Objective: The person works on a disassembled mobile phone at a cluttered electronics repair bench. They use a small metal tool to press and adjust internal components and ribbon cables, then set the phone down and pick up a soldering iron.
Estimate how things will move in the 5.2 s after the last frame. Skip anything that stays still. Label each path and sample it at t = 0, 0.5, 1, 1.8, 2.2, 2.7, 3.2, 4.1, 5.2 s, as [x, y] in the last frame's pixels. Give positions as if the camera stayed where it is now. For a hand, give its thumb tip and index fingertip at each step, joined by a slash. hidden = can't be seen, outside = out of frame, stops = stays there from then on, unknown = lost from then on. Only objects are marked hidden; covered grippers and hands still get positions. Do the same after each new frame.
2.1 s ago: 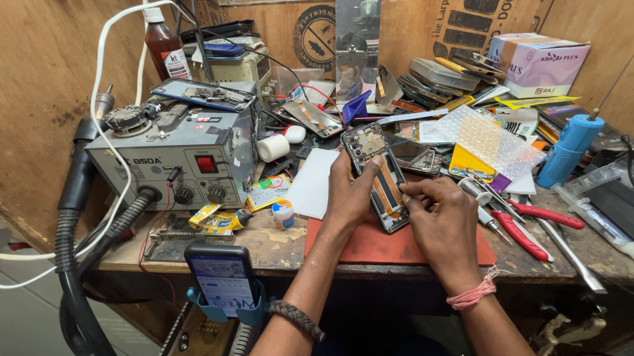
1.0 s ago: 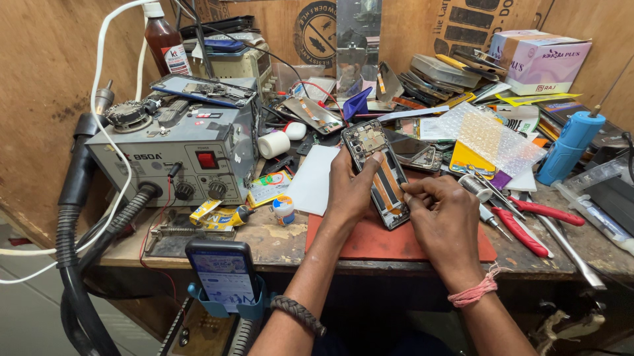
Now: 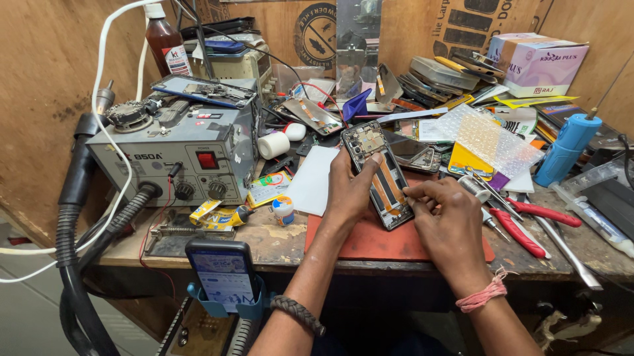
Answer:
small thin metal tool: [406, 200] [406, 199] [406, 199] [409, 199] [408, 195] [407, 195] [407, 197] [410, 202] [386, 167]
right hand: [413, 198]/[409, 189] [415, 199]/[409, 190] [416, 199]/[411, 190] [416, 198]/[411, 190] [417, 197]/[410, 187] [418, 197]/[410, 187] [418, 198]/[411, 189] [424, 202]/[414, 195] [395, 174]/[393, 161]

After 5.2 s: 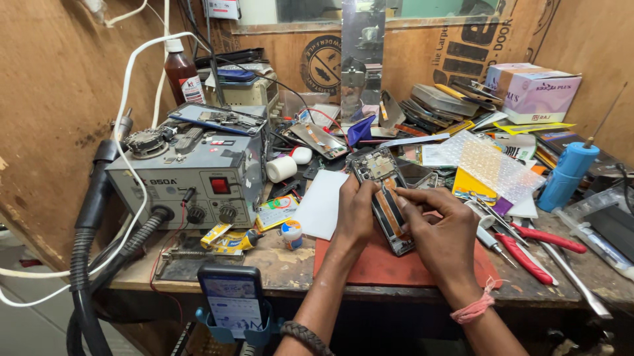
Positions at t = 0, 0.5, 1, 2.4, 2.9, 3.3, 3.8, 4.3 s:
small thin metal tool: [394, 195] [392, 197] [389, 198] [379, 197] [378, 197] [380, 196] [380, 195] hidden
left hand: [373, 182]/[380, 182] [366, 182]/[375, 192] [369, 186]/[373, 195] [363, 187]/[375, 195] [368, 180]/[377, 190] stops
right hand: [403, 202]/[402, 189] [398, 203]/[395, 191] [393, 204]/[394, 192] [386, 202]/[382, 188] [385, 203]/[382, 187] [384, 203]/[383, 186] [385, 204]/[384, 188] [392, 206]/[383, 194]

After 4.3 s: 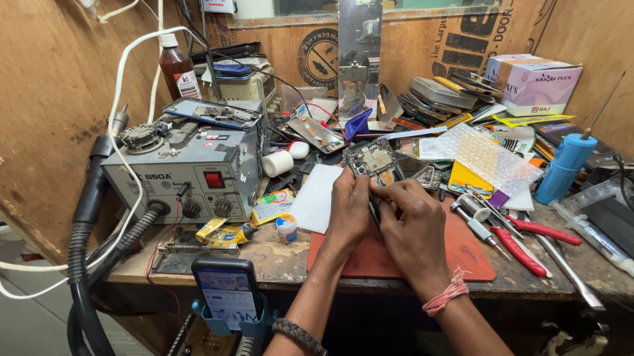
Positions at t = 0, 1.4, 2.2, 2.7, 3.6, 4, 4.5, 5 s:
small thin metal tool: hidden hidden hidden hidden hidden [396, 215] [418, 194] [429, 196]
right hand: [384, 198]/[376, 187] [385, 204]/[378, 194] [388, 210]/[379, 199] [389, 212]/[380, 202] [393, 220]/[381, 208] [401, 220]/[399, 205] [422, 202]/[425, 189] [431, 204]/[433, 191]

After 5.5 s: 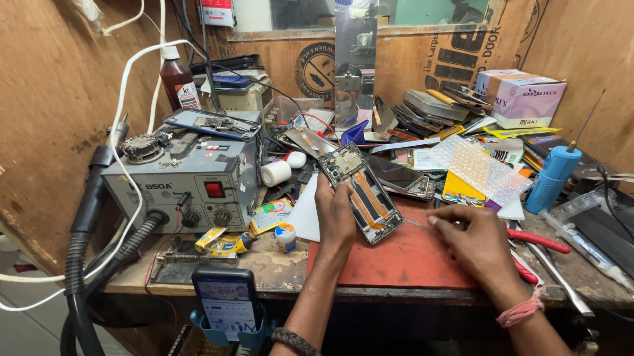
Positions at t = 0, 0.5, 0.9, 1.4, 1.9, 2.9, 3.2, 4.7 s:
disassembled phone with orange ribbon cables: [361, 194] [369, 198] [385, 197] [388, 196] stops
left hand: [344, 181]/[350, 168] [354, 182]/[360, 173] [379, 190]/[379, 174] [383, 190]/[385, 173] [384, 189]/[387, 171] [386, 190]/[387, 173] [387, 192]/[387, 174] [384, 191]/[382, 179]
right hand: [433, 219]/[433, 214] [416, 219]/[424, 214] [432, 183]/[430, 186] [406, 183]/[405, 179] [405, 177]/[406, 173] [405, 181]/[404, 182] [406, 183]/[403, 182] [405, 202]/[404, 191]

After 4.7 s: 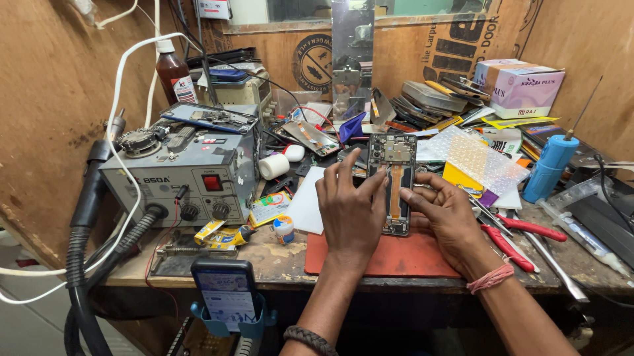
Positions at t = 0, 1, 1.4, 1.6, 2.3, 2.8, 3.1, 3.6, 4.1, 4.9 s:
right hand: [406, 193]/[405, 182] [406, 190]/[401, 180] [405, 190]/[401, 180] [402, 188]/[397, 178] [407, 171]/[401, 170] [411, 170]/[403, 168] [414, 168]/[408, 164] [409, 173]/[405, 166] [410, 172]/[395, 179] [409, 176]/[400, 167]

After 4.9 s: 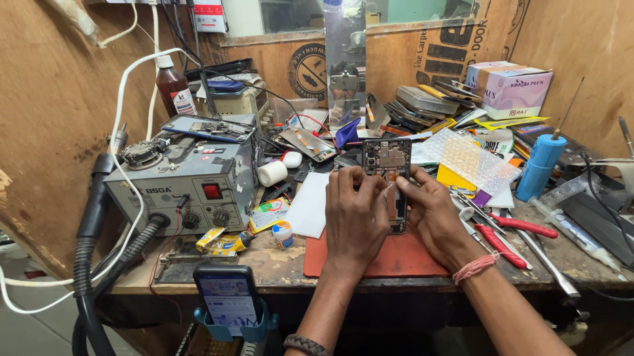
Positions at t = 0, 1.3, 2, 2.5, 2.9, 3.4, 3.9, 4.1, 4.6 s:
left hand: [388, 189]/[380, 185] [383, 186]/[377, 168] [382, 193]/[387, 179] [383, 192]/[386, 179] [384, 196]/[386, 187] [384, 206]/[387, 199] [380, 213]/[384, 213] [379, 218]/[383, 219] [376, 222]/[381, 225]

